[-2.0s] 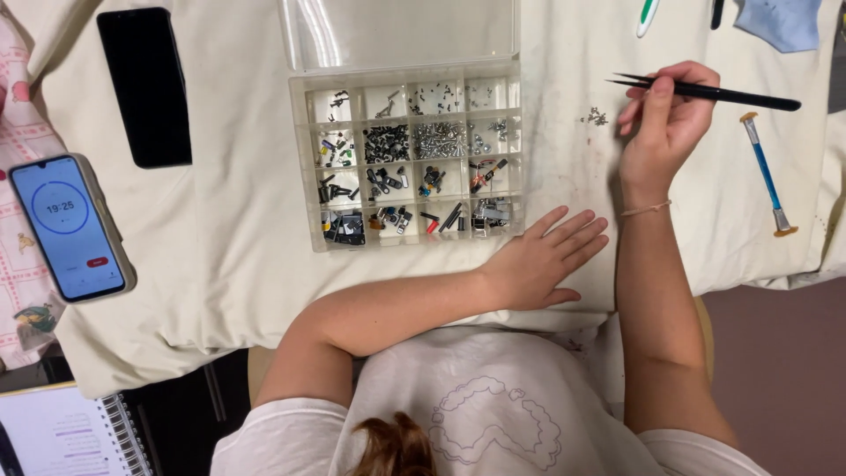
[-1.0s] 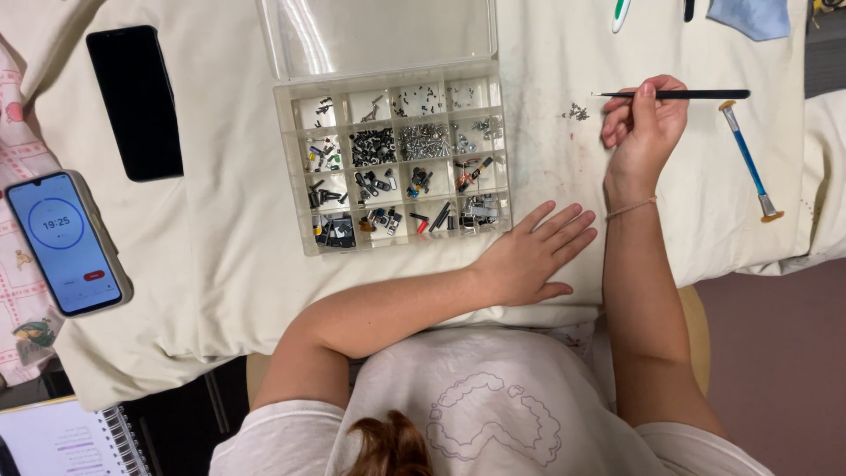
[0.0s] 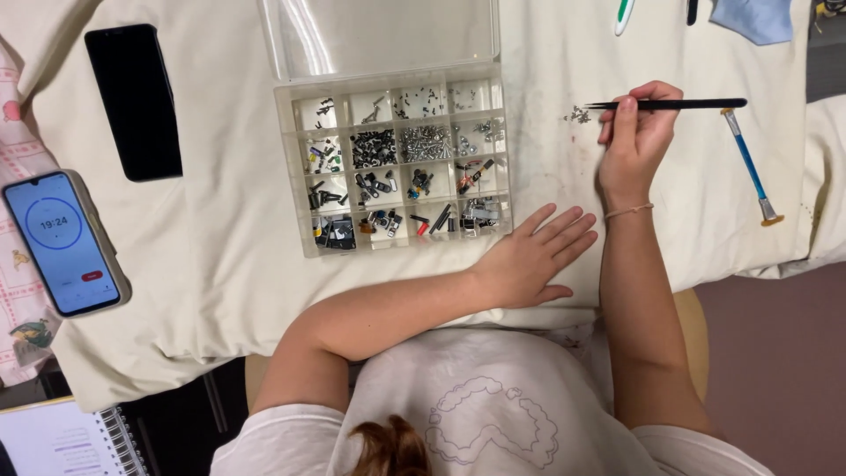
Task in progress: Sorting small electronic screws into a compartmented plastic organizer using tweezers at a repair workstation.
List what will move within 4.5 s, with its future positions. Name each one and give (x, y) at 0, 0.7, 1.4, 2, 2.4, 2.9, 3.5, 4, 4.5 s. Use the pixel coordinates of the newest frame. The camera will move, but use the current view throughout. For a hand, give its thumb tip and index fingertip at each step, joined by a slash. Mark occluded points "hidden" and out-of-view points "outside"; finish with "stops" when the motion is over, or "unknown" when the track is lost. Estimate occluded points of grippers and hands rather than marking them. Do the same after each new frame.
black tweezers: (668, 104) (655, 105) (657, 106) (660, 105) (654, 106) (661, 105) (663, 103) (618, 72) (563, 56)
tiny metal screw: hidden hidden hidden hidden hidden hidden hidden (529, 91) (478, 82)
left hand: (572, 295)/(596, 234) (574, 295)/(596, 235) (574, 295)/(597, 235) (574, 295)/(597, 234) (574, 294)/(597, 233) (573, 295)/(596, 234) (574, 295)/(597, 233) (573, 296)/(583, 242) (575, 296)/(574, 248)
right hand: (633, 97)/(634, 98) (622, 99)/(623, 102) (623, 99)/(625, 102) (625, 100)/(626, 103) (620, 100)/(622, 103) (624, 100)/(628, 102) (625, 99)/(628, 102) (583, 67)/(587, 67) (518, 58)/(527, 59)

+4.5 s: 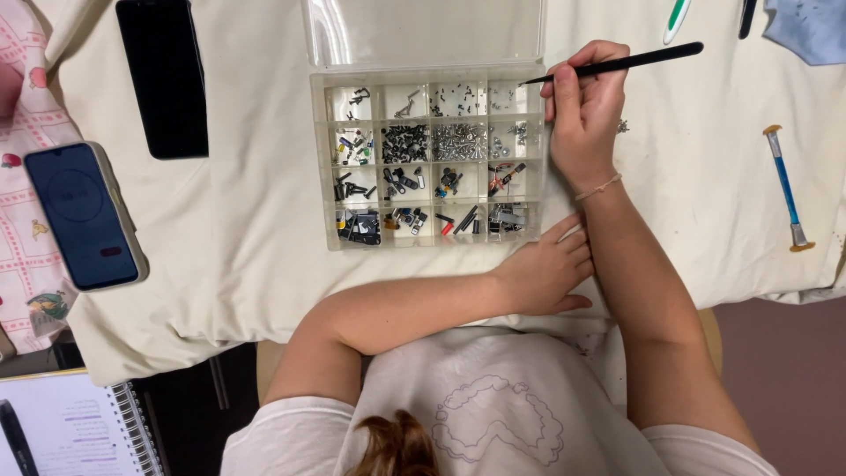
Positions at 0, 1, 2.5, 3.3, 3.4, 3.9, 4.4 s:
black tweezers: (613, 65) (716, 124) (673, 95) (719, 126) (712, 123) (705, 124) (702, 106)
left hand: (592, 307)/(595, 258) (593, 305)/(623, 247) (591, 307)/(607, 253) (590, 305)/(619, 245) stops
right hand: (565, 63)/(574, 65) (679, 114)/(684, 115) (636, 86)/(642, 91) (683, 113)/(689, 114) (677, 113)/(684, 113) (670, 115)/(674, 115) (679, 93)/(675, 102)

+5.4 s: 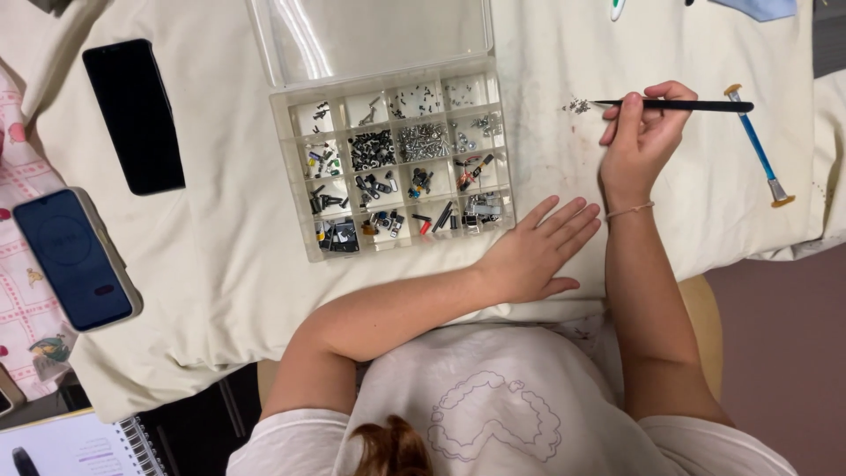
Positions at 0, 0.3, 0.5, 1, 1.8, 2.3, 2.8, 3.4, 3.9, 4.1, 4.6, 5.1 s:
black tweezers: (674, 104) (669, 101) (669, 103) (676, 107) (661, 107) (662, 107) (664, 106) (663, 104) (661, 88) (581, 74) (672, 77) (664, 90)
tiny metal screw: hidden hidden hidden hidden hidden hidden hidden hidden (569, 88) (487, 87) hidden hidden
left hand: (580, 286)/(599, 221) (579, 287)/(598, 222) (579, 286)/(598, 222) (580, 286)/(600, 222) (580, 285)/(600, 222) (581, 285)/(600, 221) (582, 284)/(601, 220) (581, 284)/(601, 220) (580, 287)/(599, 222) (581, 290)/(578, 238) (572, 291)/(592, 229) (583, 288)/(602, 225)
right hand: (639, 95)/(646, 98) (633, 92)/(643, 94) (634, 93)/(642, 97) (642, 98)/(647, 102) (634, 101)/(636, 102) (633, 99)/(636, 102) (635, 98)/(640, 100) (633, 96)/(635, 99) (629, 78)/(635, 86) (534, 71)/(550, 75) (633, 64)/(630, 62) (633, 88)/(633, 90)

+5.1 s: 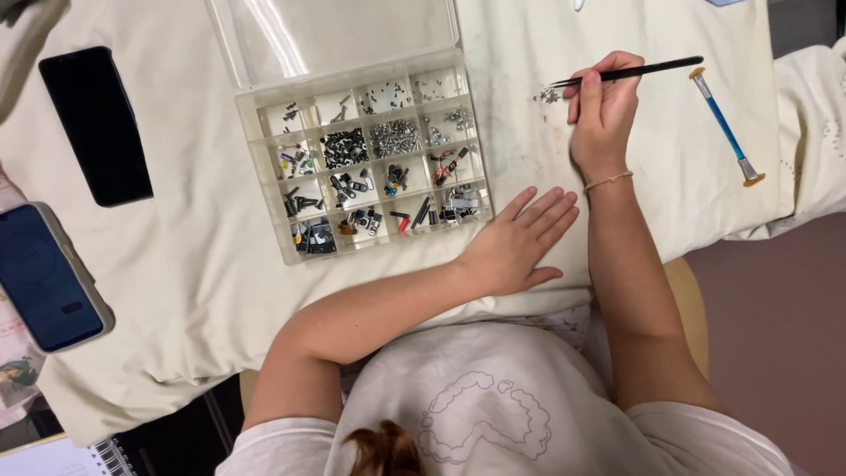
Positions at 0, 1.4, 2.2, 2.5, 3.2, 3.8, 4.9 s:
black tweezers: (627, 71) (622, 75) (616, 57) (506, 57) (633, 77) (629, 77) (567, 57)
left hand: (563, 274)/(577, 210) (562, 275)/(577, 209) (561, 274)/(574, 210) (563, 280)/(562, 224) (561, 275)/(575, 210) (561, 275)/(575, 210) (562, 277)/(569, 219)
right hand: (596, 71)/(597, 73) (591, 72)/(593, 75) (592, 51)/(592, 58) (469, 64)/(468, 56) (604, 74)/(607, 77) (598, 76)/(600, 80) (556, 47)/(551, 60)

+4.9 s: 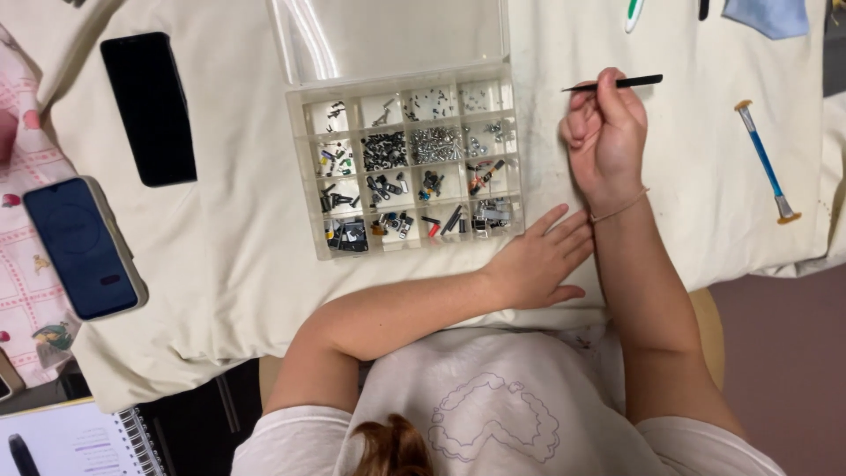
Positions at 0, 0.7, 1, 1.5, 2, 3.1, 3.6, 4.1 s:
black tweezers: (615, 83) (685, 116) (674, 112) (678, 110) (676, 108) (652, 77) (677, 104) (685, 100)
right hand: (605, 73)/(598, 85) (655, 102)/(648, 110) (644, 101)/(640, 107) (647, 101)/(644, 102) (644, 100)/(642, 102) (612, 69)/(611, 71) (648, 97)/(646, 100) (652, 93)/(652, 98)

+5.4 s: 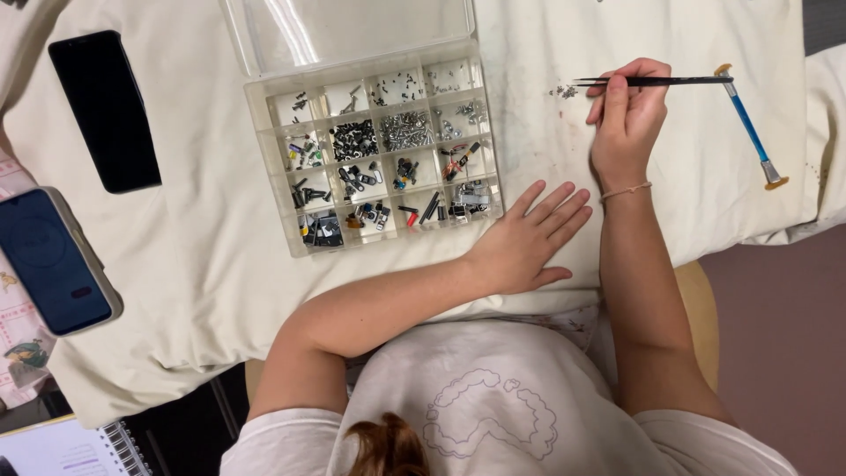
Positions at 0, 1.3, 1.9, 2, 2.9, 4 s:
black tweezers: (653, 81) (586, 40) (650, 75) (647, 75) (651, 61) (637, 88)
right hand: (621, 76)/(619, 77) (542, 38)/(544, 37) (619, 72)/(616, 78) (615, 73)/(613, 78) (637, 48)/(627, 60) (604, 83)/(605, 85)

